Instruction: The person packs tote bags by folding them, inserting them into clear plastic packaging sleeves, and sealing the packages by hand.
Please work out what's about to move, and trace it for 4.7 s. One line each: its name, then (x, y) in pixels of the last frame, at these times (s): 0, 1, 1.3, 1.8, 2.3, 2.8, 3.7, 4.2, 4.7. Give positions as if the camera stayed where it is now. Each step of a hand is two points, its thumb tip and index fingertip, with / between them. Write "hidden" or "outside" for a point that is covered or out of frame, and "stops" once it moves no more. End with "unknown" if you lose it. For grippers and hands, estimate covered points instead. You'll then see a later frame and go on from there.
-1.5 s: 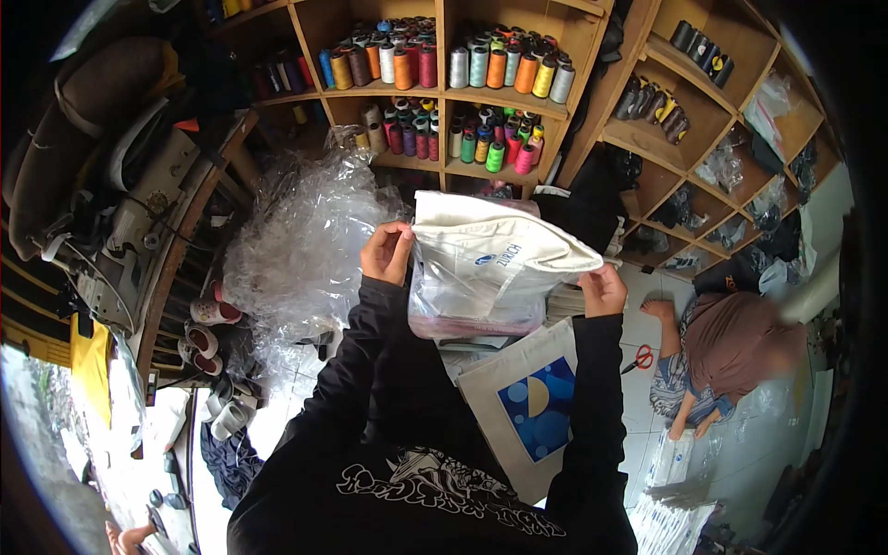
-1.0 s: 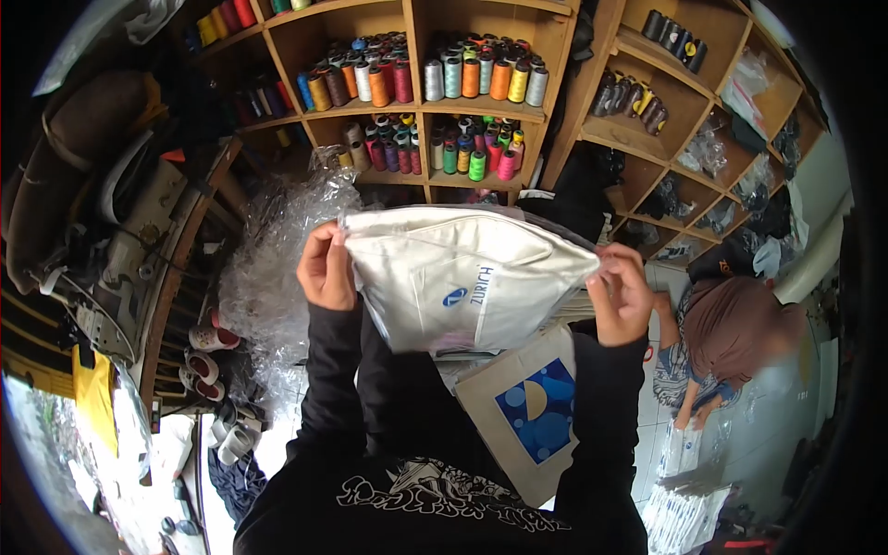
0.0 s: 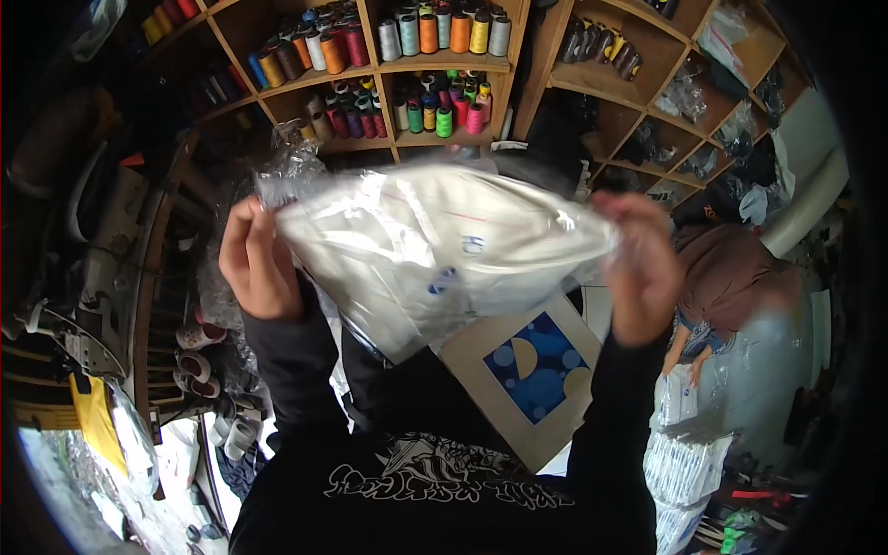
cream Zurich tote bag with blue print: (441, 257) (425, 125) (425, 214) (442, 149) (444, 214) (445, 214) (451, 213) stops
clear plastic sleeve: (441, 259) (425, 127) (425, 207) (441, 154) (444, 221) (445, 222) (450, 221) stops
left hand: (259, 216)/(269, 205) (274, 103)/(280, 96) (304, 102)/(311, 102) (340, 173)/(340, 170) (385, 272)/(364, 250) (371, 277)/(367, 266) (496, 295)/(501, 285) (501, 290)/(502, 285) (503, 290)/(503, 288)
right hand: (609, 249)/(612, 243) (561, 152)/(567, 148) (538, 133)/(542, 130) (531, 195)/(533, 190) (498, 282)/(508, 269) (509, 290)/(511, 274) (510, 294)/(506, 290) (513, 295)/(506, 289) (507, 289)/(503, 289)

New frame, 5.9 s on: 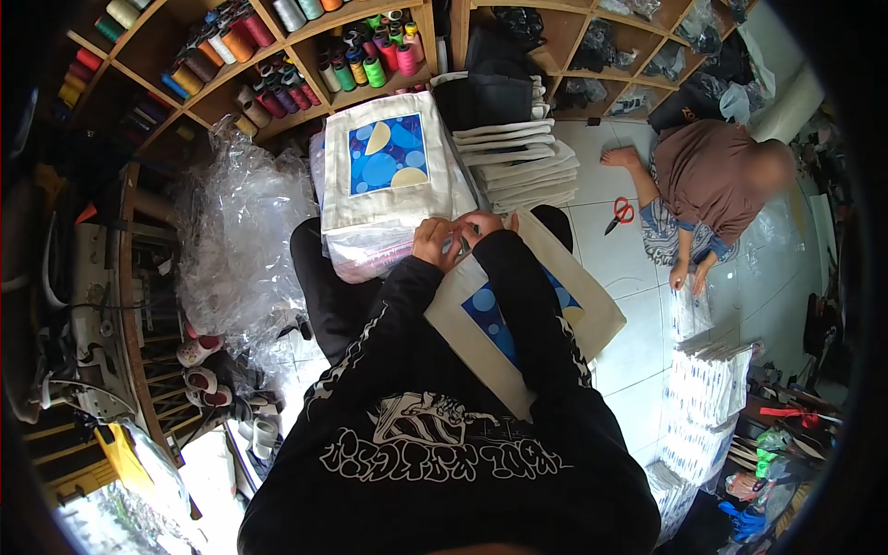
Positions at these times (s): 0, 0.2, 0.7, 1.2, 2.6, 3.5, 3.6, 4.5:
thin adhesive backing strip: (459, 239) (459, 236) (430, 235) hidden hidden hidden hidden hidden
left hand: (454, 237)/(456, 226) (454, 236)/(454, 228) (411, 244)/(402, 235) (218, 388)/(217, 391) (317, 252)/(318, 241) (322, 247)/(322, 240) (321, 246)/(322, 239) (316, 241)/(316, 237)

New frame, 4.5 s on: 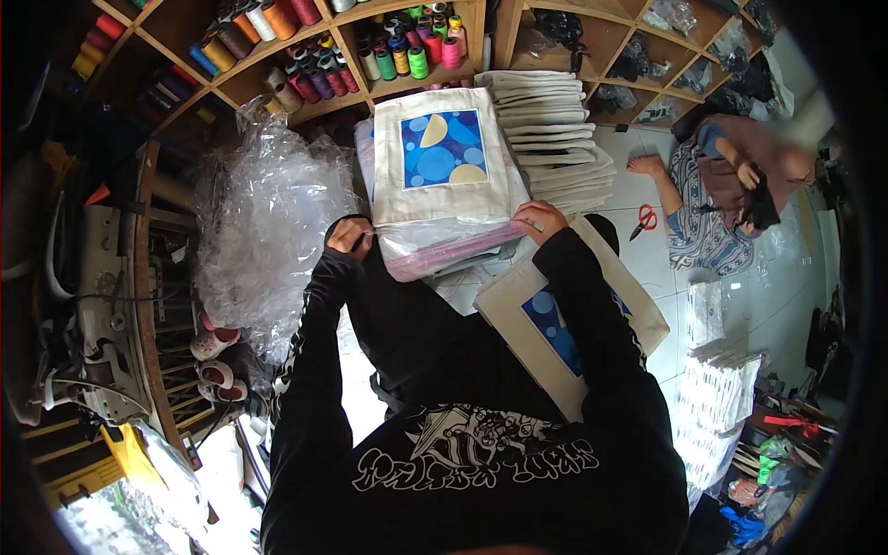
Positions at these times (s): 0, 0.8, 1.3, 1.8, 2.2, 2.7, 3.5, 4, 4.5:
cream Zurich tote bag with blue print: (440, 157) (443, 147) (442, 153) (442, 154) (443, 155) (443, 155) (443, 155) (444, 155) (599, 157)
clear plastic sleeve: (441, 164) (443, 150) (442, 156) (442, 156) (443, 158) (443, 158) (443, 158) (444, 158) (599, 157)
left hand: (367, 235)/(367, 230) (363, 216)/(366, 220) (374, 225)/(375, 233) (376, 218)/(369, 219) (363, 226)/(351, 219) (496, 311)/(482, 277) (446, 231)/(420, 211) (409, 187)/(381, 171) (565, 265)/(581, 245)
right hand: (517, 226)/(519, 221) (521, 199)/(524, 203) (515, 206)/(520, 212) (508, 202)/(517, 199) (521, 203)/(523, 198) (590, 286)/(617, 258) (586, 293)/(619, 257) (569, 281)/(595, 245) (644, 190)/(584, 165)

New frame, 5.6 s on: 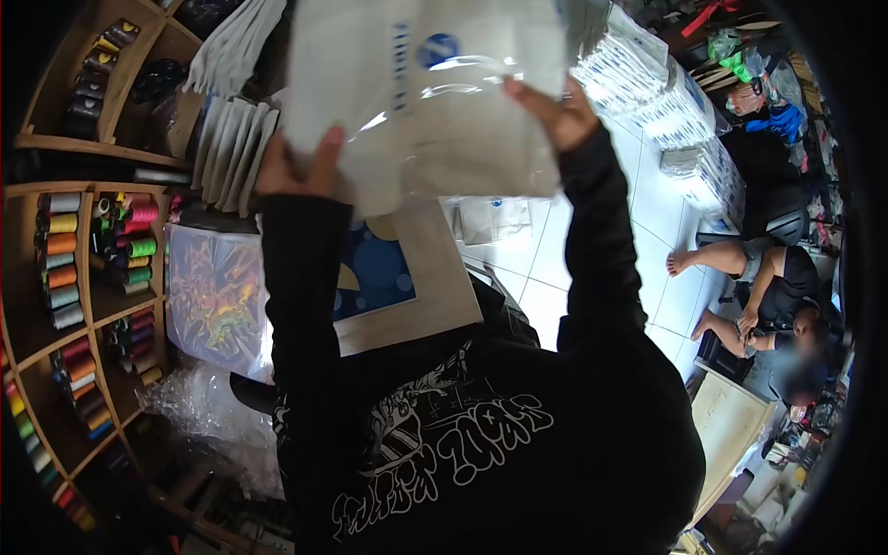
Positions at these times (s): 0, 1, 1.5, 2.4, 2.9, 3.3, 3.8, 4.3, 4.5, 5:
cream Zurich tote bag with blue print: (423, 90) (489, 199) (487, 195) hidden hidden hidden hidden hidden hidden hidden
clear plastic sleeve: (423, 90) (489, 199) (487, 195) hidden hidden hidden hidden hidden hidden hidden
cream Zurich tote bag with blue print: (368, 271) (365, 257) (365, 264) (371, 250) (381, 241) (353, 266) (343, 268) stops
left hand: (343, 132)/(313, 119) (348, 227)/(307, 187) (350, 232)/(298, 200) (317, 294)/(281, 282) (260, 304)/(248, 299) (247, 301)/(243, 302) (192, 311)/(192, 312) (244, 313)/(217, 305) (238, 305)/(221, 300) (211, 316)/(206, 312)
right hand: (510, 108)/(508, 76) (503, 204)/(510, 195) (476, 230)/(478, 227) (422, 223)/(438, 187) (424, 211)/(439, 164) (354, 252)/(342, 203) (232, 332)/(218, 302) (229, 293)/(229, 293) (235, 292)/(234, 291) (235, 295)/(241, 290)

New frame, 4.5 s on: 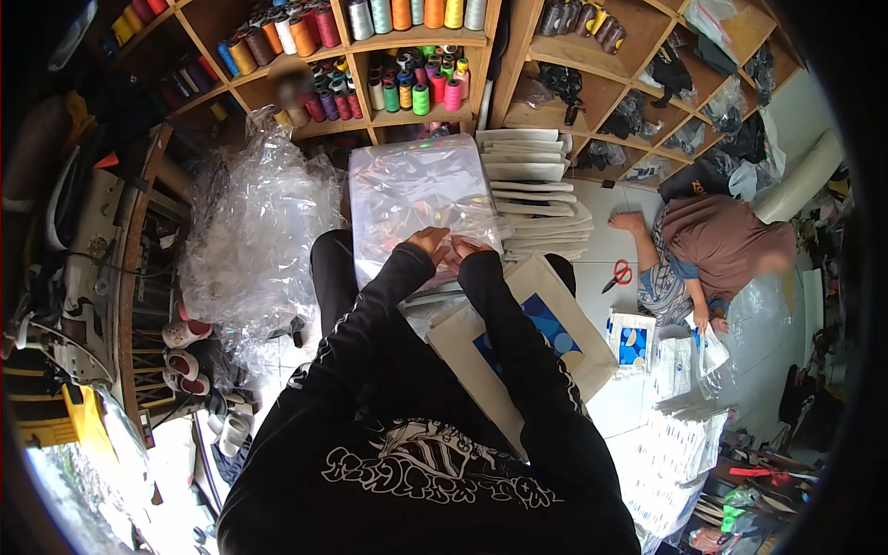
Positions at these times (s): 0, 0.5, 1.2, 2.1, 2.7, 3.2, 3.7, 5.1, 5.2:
clear plastic sleeve: (427, 219) (428, 217) (322, 123) hidden hidden hidden hidden hidden hidden
left hand: (446, 248)/(447, 229) (429, 220)/(431, 214) (296, 127)/(306, 121) (378, 223)/(376, 200) (354, 246)/(333, 248) (384, 269)/(380, 253) (390, 262)/(383, 256) (397, 229)/(391, 203) (399, 220)/(392, 211)
right hand: (455, 241)/(451, 237) (452, 241)/(452, 243) (446, 263)/(439, 249) (425, 202)/(445, 185) (446, 198)/(464, 197) (413, 251)/(429, 214) (406, 251)/(413, 243) (414, 221)/(405, 218) (424, 214)/(417, 206)

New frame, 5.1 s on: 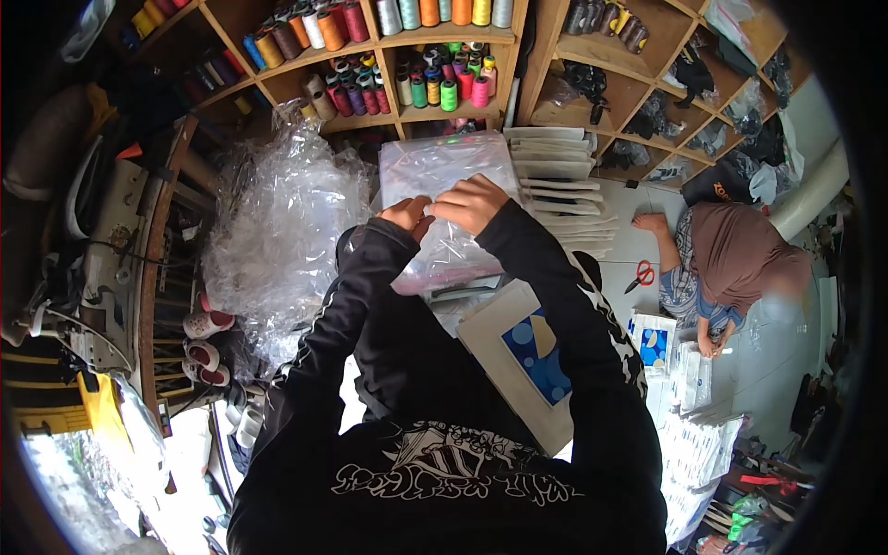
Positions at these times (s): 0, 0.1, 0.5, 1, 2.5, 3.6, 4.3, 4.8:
clear plastic sleeve: (448, 222) (451, 216) (472, 215) (483, 207) (475, 199) (477, 196) (484, 210) (477, 209)
cream Zurich tote bag with blue print: (544, 358) (544, 358) (544, 358) (544, 358) (544, 358) (544, 358) (549, 347) (564, 349)
left hand: (432, 222)/(427, 196) (434, 213)/(427, 204) (458, 201)/(447, 209) (488, 225)/(477, 222) (470, 257)/(488, 252) (469, 236)/(467, 234) (477, 226)/(477, 221) (468, 228)/(467, 223)
right hand: (450, 214)/(441, 211) (460, 207)/(454, 199) (496, 267)/(496, 247) (487, 254)/(487, 241) (456, 228)/(449, 188) (457, 245)/(465, 211) (579, 351)/(619, 324) (614, 350)/(623, 345)

